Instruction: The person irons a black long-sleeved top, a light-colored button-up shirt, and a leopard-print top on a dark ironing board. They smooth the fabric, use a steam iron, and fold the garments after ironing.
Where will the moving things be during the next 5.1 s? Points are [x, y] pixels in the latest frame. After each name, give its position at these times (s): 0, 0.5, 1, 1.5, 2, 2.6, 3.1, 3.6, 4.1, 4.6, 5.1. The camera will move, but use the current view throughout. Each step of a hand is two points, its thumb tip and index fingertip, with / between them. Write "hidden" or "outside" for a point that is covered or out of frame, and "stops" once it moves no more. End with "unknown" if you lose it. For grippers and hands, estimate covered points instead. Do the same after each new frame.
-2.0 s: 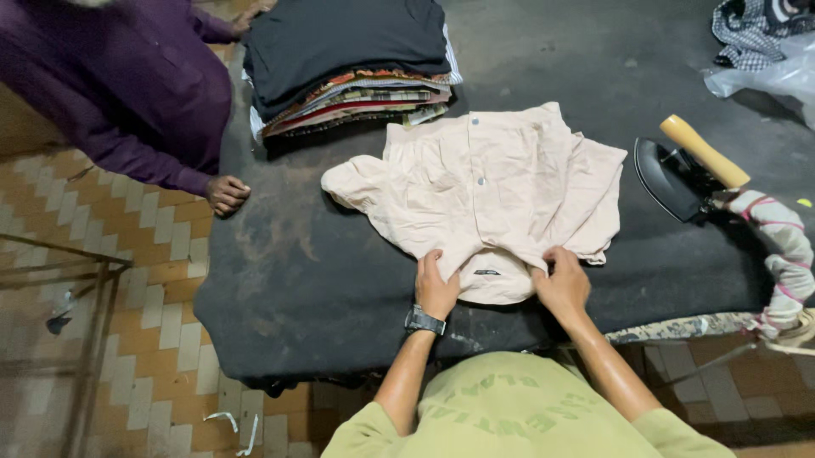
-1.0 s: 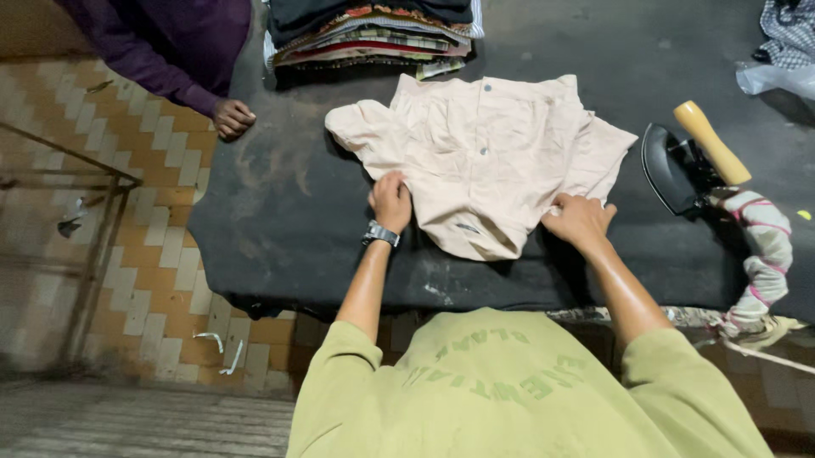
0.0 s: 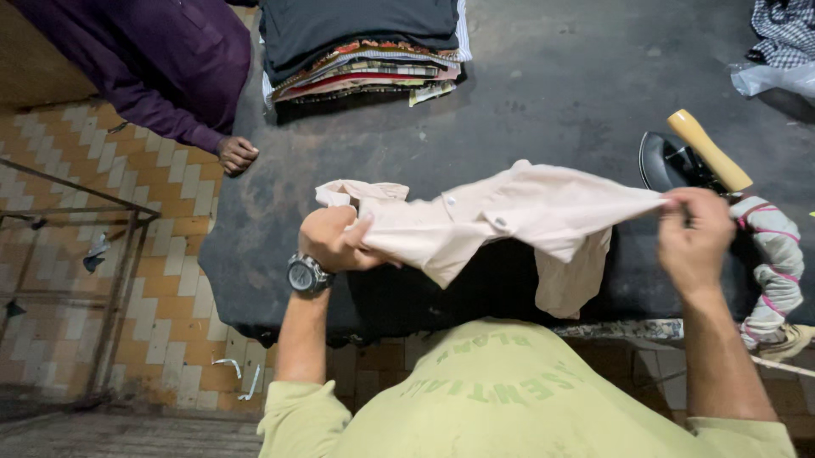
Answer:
pale pink button-up shirt: [503, 219] [515, 298] [480, 191] [484, 176] [492, 177] [490, 211] [488, 213] [490, 219] stops
left hand: [376, 222]/[367, 210] [284, 261]/[271, 258] [359, 189]/[342, 167] [318, 225]/[315, 228] [409, 229]/[397, 229] [399, 287]/[393, 287] [444, 210]/[434, 196] [445, 143]/[437, 138] [449, 150]/[443, 144] [435, 149]/[438, 138] [436, 149]/[430, 146]

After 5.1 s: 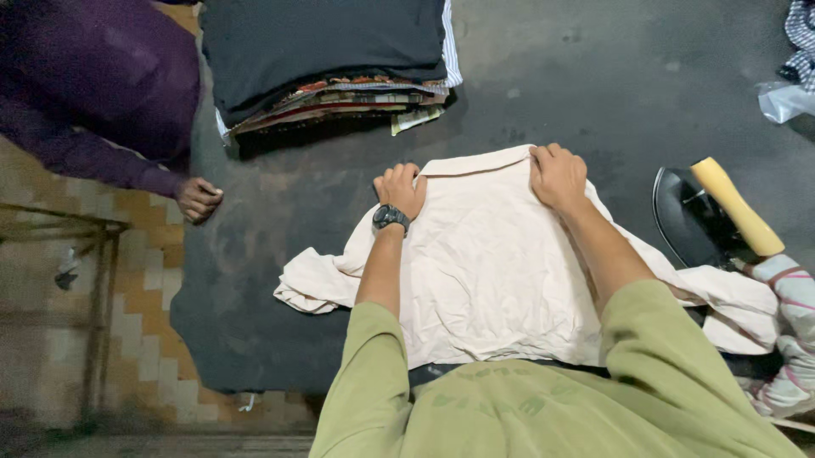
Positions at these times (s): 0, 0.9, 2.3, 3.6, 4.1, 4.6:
black steam iron with wooden handle: [708, 219] [708, 219] [708, 219] [597, 189] [583, 293] [588, 265]
left hand: [423, 176]/[417, 172] [487, 274]/[484, 265] [415, 228]/[384, 217] [400, 221]/[396, 221] [423, 229]/[421, 223] [427, 232]/[420, 226]
right hand: [533, 160]/[532, 153] [741, 248]/[767, 241] [576, 253]/[580, 238] [584, 182]/[608, 163] [591, 303]/[600, 260] [593, 240]/[613, 241]

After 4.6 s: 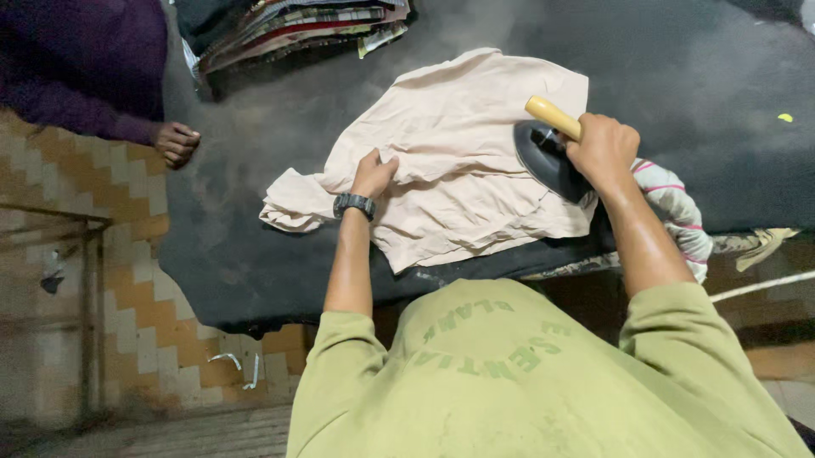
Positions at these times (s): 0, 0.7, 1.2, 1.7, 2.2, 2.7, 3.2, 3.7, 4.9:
pale pink button-up shirt: [469, 159] [464, 167] [479, 169] [470, 184] [467, 173] [477, 161] [476, 159] [479, 156] [474, 161]
black steam iron with wooden handle: [556, 153] [514, 101] [532, 67] [453, 80] [439, 60] [554, 118] [548, 118] [401, 163] [652, 73]
left hand: [404, 152]/[396, 151] [379, 158]/[364, 153] [405, 97]/[392, 88] [391, 97]/[387, 91] [381, 171]/[365, 172] [409, 159]/[409, 170] [400, 165]/[373, 146] [357, 153]/[342, 144] [243, 220]/[232, 219]
right hand: [561, 135]/[579, 134] [510, 120]/[532, 86] [538, 61]/[560, 64] [453, 91]/[466, 67] [455, 61]/[465, 50] [564, 123]/[580, 97] [555, 114]/[574, 102] [405, 170]/[409, 141] [622, 115]/[642, 100]

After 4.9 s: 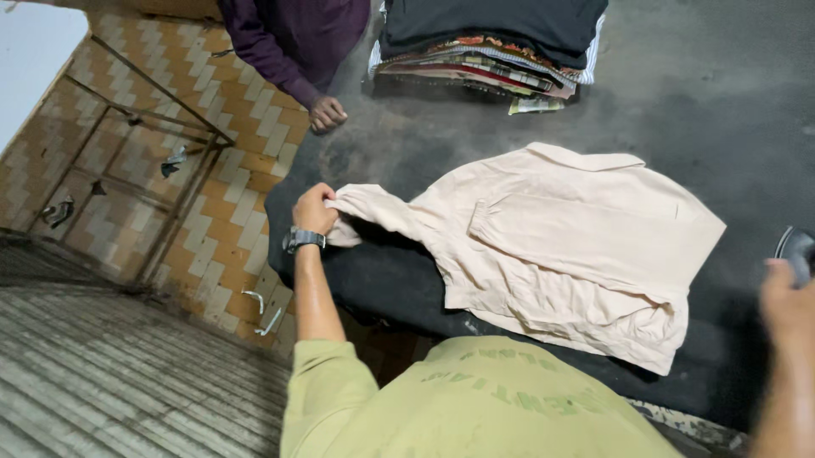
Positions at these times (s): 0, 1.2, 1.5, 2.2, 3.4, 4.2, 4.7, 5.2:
black steam iron with wooden handle: [800, 254] outside outside outside outside outside [813, 283] [604, 247]
left hand: [344, 200]/[337, 195] [459, 184]/[459, 179] [456, 193]/[452, 185] [459, 185]/[461, 172] [553, 261]/[554, 226] [588, 273]/[606, 240] [474, 182]/[469, 180] [457, 181]/[446, 177]
right hand: [743, 277]/[773, 274] [644, 238]/[656, 237] [638, 270]/[648, 267] [619, 247]/[639, 251] [590, 261]/[621, 242] [681, 256]/[699, 253] [814, 268]/outside [607, 241]/[625, 237]

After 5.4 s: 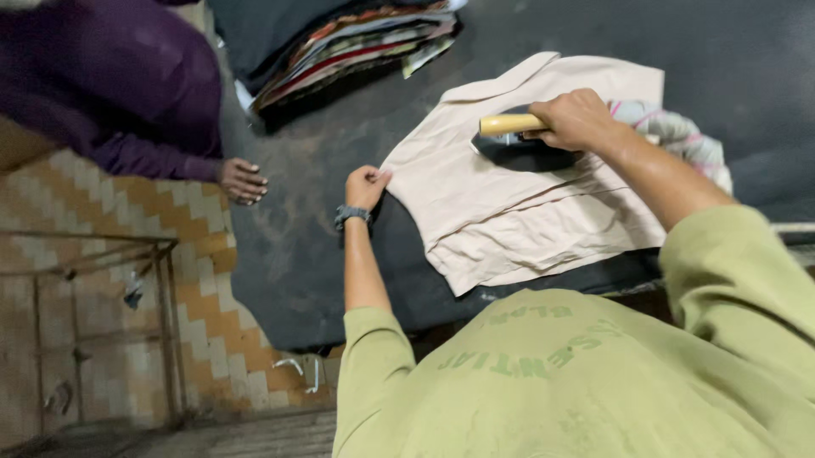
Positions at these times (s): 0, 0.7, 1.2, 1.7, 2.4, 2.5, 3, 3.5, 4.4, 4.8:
pale pink button-up shirt: [525, 176] [534, 178] [534, 178] [534, 178] [534, 178] [534, 178] [532, 174] [517, 128] [521, 147] [520, 155]
black steam iron with wooden handle: [525, 140] [415, 183] [558, 129] [460, 149] [714, 88] [723, 66] [756, 71] stops
left hand: [395, 168]/[383, 173] [435, 244]/[422, 246] [459, 223]/[431, 192] [448, 219]/[416, 192] [426, 216]/[415, 195] [410, 216]/[406, 200] [433, 264]/[439, 239] [397, 141]/[389, 140] [449, 182]/[431, 172] [498, 190]/[492, 171]
right hand: [528, 139]/[539, 126] [426, 201]/[379, 155] [556, 149]/[531, 87] [460, 165]/[417, 119] [706, 95]/[724, 63] [725, 80]/[752, 48] [669, 196]/[638, 175] [610, 72]/[617, 74] [620, 115]/[640, 96] [680, 78]/[702, 50]

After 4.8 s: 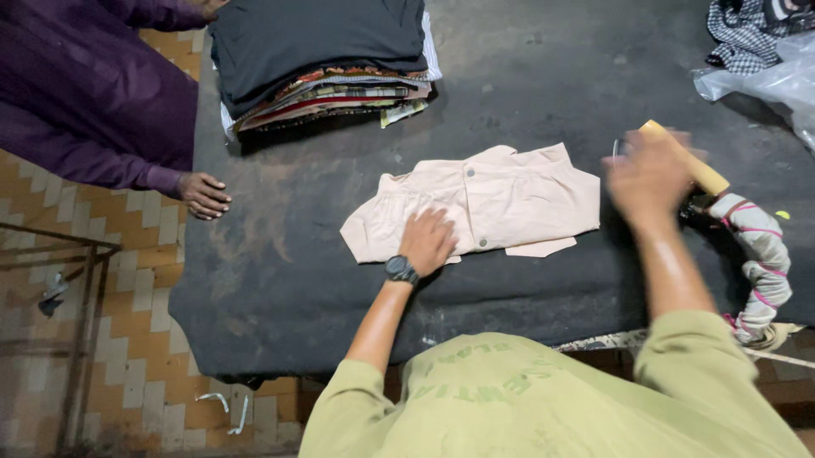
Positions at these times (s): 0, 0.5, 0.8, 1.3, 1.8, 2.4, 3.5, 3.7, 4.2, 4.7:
black steam iron with wooden handle: [665, 172] [621, 168] [559, 170] [533, 172] [376, 209] [388, 246] [546, 231] [552, 202] [540, 177] [644, 178]
left hand: [451, 241]/[448, 223] [376, 251]/[362, 248] [370, 249]/[361, 252] [373, 248]/[365, 249] [370, 253]/[365, 252] [338, 285]/[312, 255] [345, 274]/[321, 254] [361, 271]/[335, 252] [355, 261]/[331, 249] [361, 250]/[337, 250]
right hand: [608, 169]/[625, 150] [639, 164]/[655, 150] [568, 165]/[576, 150] [538, 161]/[555, 146] [385, 219]/[387, 188] [403, 256]/[399, 221] [567, 243]/[557, 216] [551, 217]/[566, 186] [519, 187]/[541, 162] [640, 169]/[668, 159]

